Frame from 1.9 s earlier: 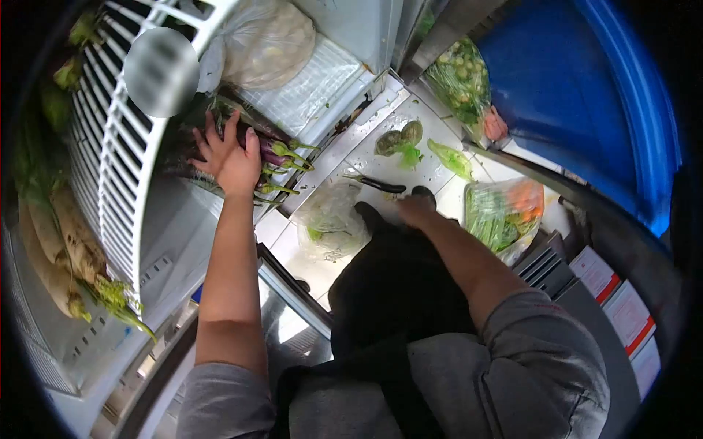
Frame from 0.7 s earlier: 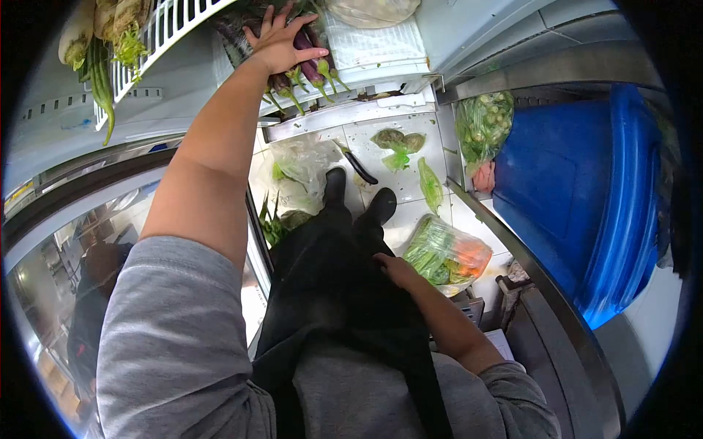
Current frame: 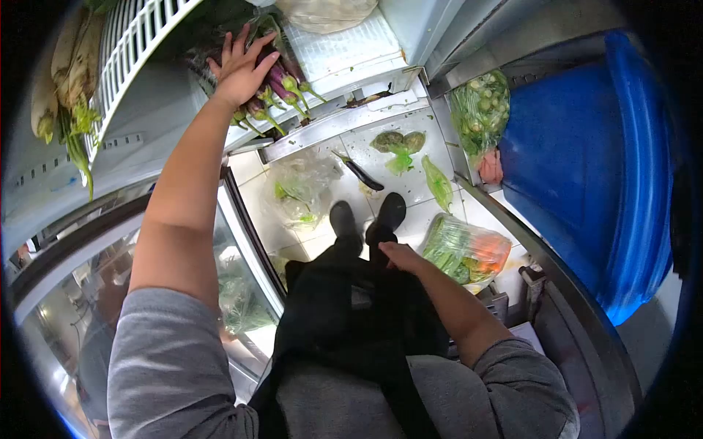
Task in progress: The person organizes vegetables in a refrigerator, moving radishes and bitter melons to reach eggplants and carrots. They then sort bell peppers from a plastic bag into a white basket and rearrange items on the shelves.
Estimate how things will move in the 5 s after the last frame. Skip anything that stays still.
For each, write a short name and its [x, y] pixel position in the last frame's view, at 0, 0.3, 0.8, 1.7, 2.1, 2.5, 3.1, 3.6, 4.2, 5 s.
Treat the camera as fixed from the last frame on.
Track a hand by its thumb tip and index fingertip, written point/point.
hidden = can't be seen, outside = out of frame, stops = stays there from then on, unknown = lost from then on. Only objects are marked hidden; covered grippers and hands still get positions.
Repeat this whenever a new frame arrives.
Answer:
slender dark purple eggplant: [360, 175] [360, 175] [359, 170] [375, 149] [218, 209] [188, 10] hidden hidden hidden hidden
bunch of purple eggplants: [275, 79] [275, 79] [275, 79] [275, 79] [275, 79] [275, 79] [275, 79] [244, 73] [255, 73] hidden
green plastic bag: [258, 31] [258, 31] [258, 31] [258, 31] [258, 31] [258, 31] [258, 31] [259, 16] [250, 17] [259, 15]
left hand: [280, 57]/[272, 32] [271, 53]/[265, 30] [263, 54]/[268, 37] [259, 70]/[253, 53] [254, 75]/[235, 53] [266, 77]/[243, 48] [249, 75]/[231, 51] [215, 79]/[204, 61] [228, 66]/[214, 49] [255, 68]/[223, 46]
right hand: [378, 244]/[380, 247] [397, 218]/[404, 218] [359, 182]/[359, 176] [396, 169]/[394, 151] [249, 239]/[209, 234] [262, 193]/[188, 142] unknown

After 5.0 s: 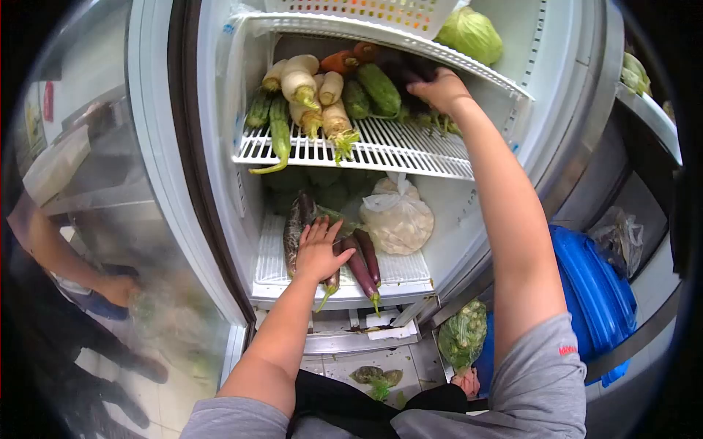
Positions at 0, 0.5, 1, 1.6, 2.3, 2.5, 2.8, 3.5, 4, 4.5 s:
pair of long purple eggplants: [364, 264] [364, 264] [380, 279] [468, 63] [423, 73] [415, 72] [411, 85] [432, 94] [426, 79] [418, 82]
green plastic bag: [330, 219] [333, 220] [342, 233] [355, 249] stops
left hand: [351, 248]/[338, 217] [342, 246]/[337, 219] [337, 242]/[338, 228] [339, 245]/[338, 230] [339, 245]/[340, 231] [339, 245]/[340, 231] [338, 245]/[339, 231] [339, 244]/[340, 231] [340, 244]/[341, 231] [335, 239]/[341, 229]
right hand: [409, 88]/[427, 81] [409, 139]/[415, 126] [396, 311]/[395, 275] [485, 121]/[492, 82] [458, 94]/[458, 71] [447, 95]/[445, 70] [439, 105]/[431, 79] [441, 72]/[453, 73] [439, 86]/[448, 78] [428, 124]/[426, 110]

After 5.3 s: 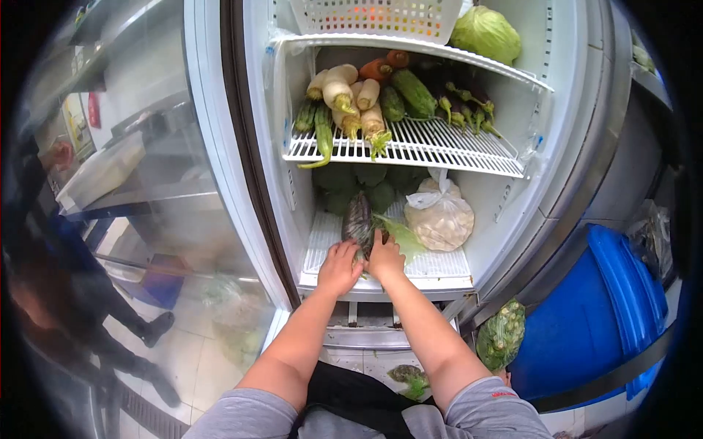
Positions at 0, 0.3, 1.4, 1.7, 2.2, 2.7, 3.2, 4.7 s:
bunch of dark purple eggplants: [359, 227] [374, 244] [481, 111] [463, 115] [453, 108] [463, 113] [442, 85] [435, 69]
green plastic bag: [394, 234] [361, 228] [383, 243] stops
right hand: [363, 260]/[382, 229] [385, 281]/[394, 243] [509, 167]/[498, 121] [477, 139]/[471, 107] [422, 72]/[428, 70] [464, 149]/[476, 120] [458, 93]/[462, 80] [440, 59]/[438, 47]

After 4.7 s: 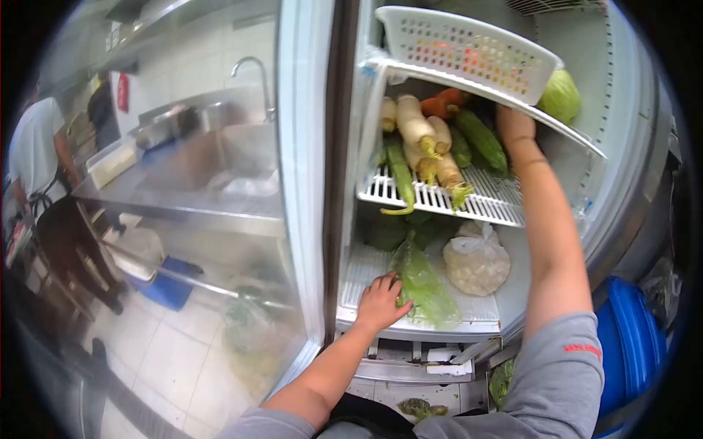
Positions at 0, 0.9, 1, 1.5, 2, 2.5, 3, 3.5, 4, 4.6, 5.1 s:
bunch of dark purple eggplants: [497, 115] [515, 135] [515, 135] [515, 135] [515, 135] [515, 135] [515, 135] [515, 135] hidden hidden hidden
small purple eggplant: hidden [402, 283] [402, 272] [430, 319] [416, 315] [454, 336] [598, 198] [536, 139] [538, 140] [530, 131] [525, 126]
green plastic bag: [424, 283] [423, 282] [426, 285] [430, 309] [427, 328] [423, 335] [413, 333] stops
left hand: [408, 300]/[399, 281] [395, 289]/[396, 280] [396, 289]/[399, 282] [407, 312]/[414, 295] [412, 318]/[419, 300] [407, 313]/[411, 305] [404, 308]/[409, 299] stops
right hand: [504, 106]/[502, 92] [399, 304]/[408, 294] [402, 303]/[411, 295] [465, 328]/[462, 321] [402, 343]/[419, 320] [470, 334]/[456, 334] [597, 243]/[600, 232] [548, 144]/[542, 139] [543, 161]/[541, 147] [518, 140]/[533, 125] [535, 141]/[528, 120]

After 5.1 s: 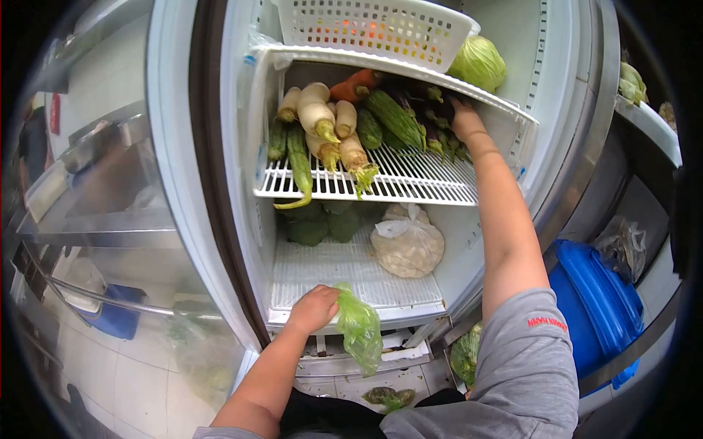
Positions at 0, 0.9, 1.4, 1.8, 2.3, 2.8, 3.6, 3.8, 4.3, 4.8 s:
green plastic bag: [359, 327] [358, 328] [359, 370] [388, 402] stops
yellow plastic bag of carrots: hidden hidden outside outside outside outside outside outside [516, 370] [340, 269]
left hand: [335, 302]/[337, 291] [336, 302]/[336, 294] [346, 322]/[360, 295] [348, 316]/[359, 294] [344, 305]/[346, 287] [345, 308]/[348, 292] [340, 303]/[343, 285] [339, 306]/[341, 289] [336, 286]/[336, 280] [301, 266]/[286, 253]
right hand: [458, 115]/[449, 95] [362, 112]/[356, 84] [380, 380]/[377, 370] [415, 421]/[416, 420] [492, 432]/[496, 425] outside outside outside [554, 334]/[553, 342] [338, 305]/[342, 291]

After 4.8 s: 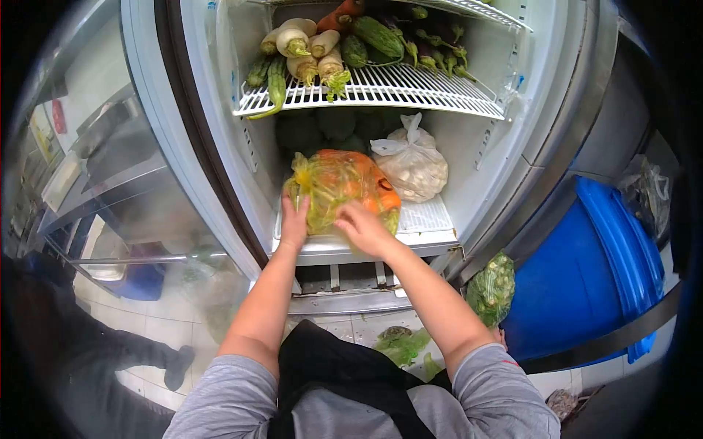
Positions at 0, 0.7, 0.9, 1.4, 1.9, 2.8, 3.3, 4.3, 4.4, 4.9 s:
thick orange carrot: hidden hidden hidden [372, 210] [379, 204] [410, 284] [442, 291] [474, 78] [475, 78] [484, 80]
green carrot stalk: hidden hidden hidden [373, 241] [375, 242] [390, 230] [404, 261] [429, 337] [429, 337] hidden
left hand: [301, 192]/[288, 183] [364, 189]/[368, 177] [371, 200]/[371, 180] [356, 206]/[373, 178] [365, 231]/[381, 207] [405, 216]/[405, 235] [424, 253]/[419, 266] [388, 76]/[377, 54] [389, 78]/[380, 55] [357, 70]/[351, 56]
right hand: [334, 226]/[339, 212] [379, 195]/[381, 195] [379, 241]/[384, 240] [427, 291]/[433, 279] [381, 212]/[384, 206] [401, 305]/[407, 291] [440, 292]/[432, 296] [490, 93]/[490, 80] [493, 94]/[493, 85] [383, 213]/[388, 188]

